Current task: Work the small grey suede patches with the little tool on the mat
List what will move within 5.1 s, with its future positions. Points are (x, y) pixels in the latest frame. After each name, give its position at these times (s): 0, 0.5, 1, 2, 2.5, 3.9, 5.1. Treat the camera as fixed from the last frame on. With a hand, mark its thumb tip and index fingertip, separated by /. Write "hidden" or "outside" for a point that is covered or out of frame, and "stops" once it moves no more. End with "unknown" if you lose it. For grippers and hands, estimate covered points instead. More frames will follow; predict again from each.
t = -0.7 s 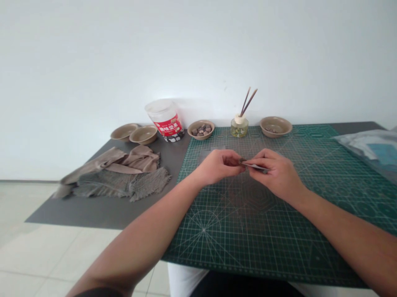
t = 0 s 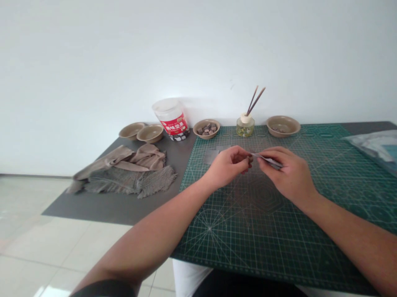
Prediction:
grey sanding patch with a pale, stained face: (267, 160) (263, 164) (258, 163) (253, 165) (260, 162) (255, 165) (257, 162)
left hand: (251, 162)/(251, 161) (253, 164)/(248, 165) (249, 164)/(243, 166) (249, 164)/(245, 164) stops
right hand: (261, 161)/(257, 159) (257, 165)/(250, 158) (259, 167)/(246, 155) (259, 167)/(247, 155) (260, 165)/(250, 150) (258, 170)/(245, 154) (261, 168)/(249, 150)

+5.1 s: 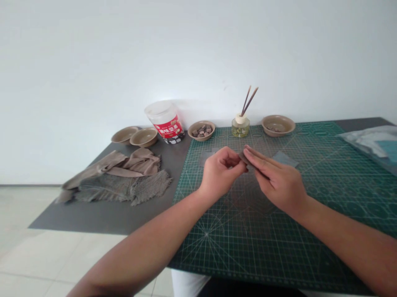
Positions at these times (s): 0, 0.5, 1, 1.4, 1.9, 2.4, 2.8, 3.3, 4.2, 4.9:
grey sanding patch with a pale, stained face: (252, 163) (257, 164) (251, 163) (254, 164) (254, 163) (253, 162) (261, 152) (266, 160) (257, 164) (252, 199)
small dark brown piece: hidden (244, 156) hidden hidden hidden hidden (244, 157) (245, 155) (245, 157) (251, 164)
left hand: (248, 163)/(241, 165) (249, 161)/(240, 164) (245, 164)/(239, 164) (248, 162)/(240, 165) (246, 165)/(240, 168) (246, 163)/(238, 168) (248, 160)/(238, 164) (248, 161)/(241, 162) (248, 164)/(242, 165) (255, 170)/(245, 167)
right hand: (256, 169)/(244, 152) (255, 166)/(245, 150) (255, 169)/(241, 155) (256, 168)/(245, 151) (258, 167)/(242, 153) (255, 165)/(243, 151) (260, 155)/(255, 148) (259, 162)/(260, 161) (256, 168)/(245, 150) (254, 173)/(249, 162)

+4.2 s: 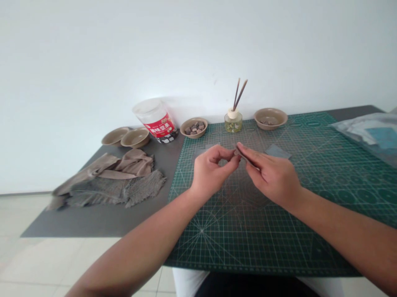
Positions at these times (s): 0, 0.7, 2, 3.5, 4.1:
grey sanding patch with a pale, stained face: (247, 158) (244, 193) (240, 193) (239, 191) (241, 194)
small dark brown piece: (236, 153) (243, 158) (243, 184) (241, 187) (242, 180)
left hand: (240, 159)/(234, 161) (247, 164)/(238, 162) (244, 195)/(241, 181) stops
right hand: (247, 163)/(236, 145) (246, 168)/(241, 157) (246, 194)/(249, 196) (245, 196)/(248, 199) (245, 190)/(248, 193)

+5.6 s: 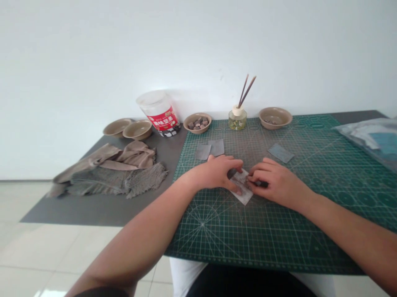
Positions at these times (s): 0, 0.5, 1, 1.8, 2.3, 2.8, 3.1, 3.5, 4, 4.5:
grey sanding patch with a pale, stained face: (242, 187) (241, 187) (242, 189) (242, 187) (240, 187) (241, 188) (242, 186) (242, 186) (244, 182) (244, 164)
small dark brown piece: (249, 179) (245, 179) (248, 177) (250, 178) (241, 182) (245, 178) (242, 168) (241, 157) (238, 148) (229, 145)
left hand: (243, 192)/(239, 176) (244, 193)/(240, 177) (243, 192)/(239, 177) (242, 192)/(239, 177) (240, 194)/(238, 177) (243, 193)/(239, 177) (246, 179)/(246, 165) (244, 163)/(243, 158) (238, 152)/(238, 147) (235, 148)/(233, 145)
right hand: (249, 187)/(253, 188) (248, 187)/(252, 190) (249, 182)/(253, 186) (250, 185)/(254, 188) (244, 189)/(248, 191) (245, 185)/(249, 188) (246, 173)/(247, 171) (243, 173)/(244, 163) (242, 182)/(244, 175) (246, 169)/(248, 165)

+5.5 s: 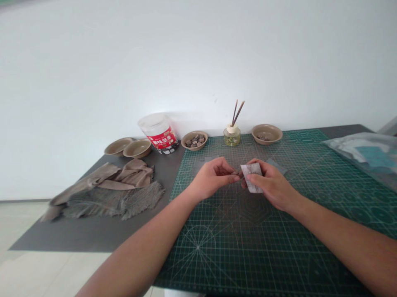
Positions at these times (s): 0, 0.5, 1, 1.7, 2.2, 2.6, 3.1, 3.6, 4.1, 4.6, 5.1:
grey sanding patch with a pale, stained face: (252, 177) (251, 175) (249, 178) (248, 177) (247, 176) (247, 174) (245, 174) (248, 179) (245, 177) (247, 179) (242, 185)
small dark brown piece: (238, 174) (237, 176) (237, 178) (236, 176) (235, 174) (235, 175) (234, 173) (236, 177) (234, 175) (235, 177) (231, 180)
left hand: (240, 180)/(231, 175) (240, 186)/(236, 175) (241, 188)/(237, 178) (240, 183)/(236, 176) (238, 182)/(237, 175) (238, 183)/(238, 176) (237, 180)/(237, 176) (239, 182)/(239, 178) (239, 183)/(238, 178) (239, 183)/(236, 178) (235, 186)/(235, 179)
right hand: (245, 177)/(246, 173) (244, 181)/(243, 178) (243, 186)/(241, 179) (242, 185)/(241, 179) (242, 180)/(238, 178) (241, 181)/(239, 178) (242, 181)/(236, 177) (243, 184)/(238, 179) (242, 183)/(237, 179) (242, 183)/(237, 179) (239, 185)/(232, 179)

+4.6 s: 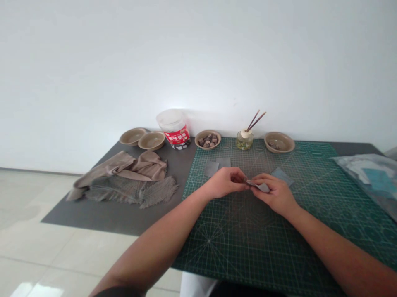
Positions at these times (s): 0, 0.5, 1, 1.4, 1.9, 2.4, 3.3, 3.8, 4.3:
grey sanding patch with a pale, stained face: (259, 186) (253, 190) (253, 184) (252, 187) (256, 187) (256, 187) (258, 181) (252, 181) (249, 185)
small dark brown piece: (247, 182) (243, 184) (242, 178) (240, 181) (243, 181) (243, 181) (241, 172) (243, 173) hidden
left hand: (251, 189)/(248, 183) (247, 191)/(246, 184) (246, 187)/(245, 182) (246, 189)/(247, 181) (247, 189)/(247, 184) (244, 190)/(247, 185) (241, 182)/(244, 177) (245, 180)/(242, 178) (245, 180)/(240, 180)
right hand: (253, 189)/(248, 184) (250, 190)/(244, 184) (250, 185)/(243, 179) (250, 188)/(243, 183) (251, 188)/(244, 183) (251, 190)/(244, 184) (256, 181)/(249, 175) (252, 184)/(244, 173) (254, 185)/(244, 172)

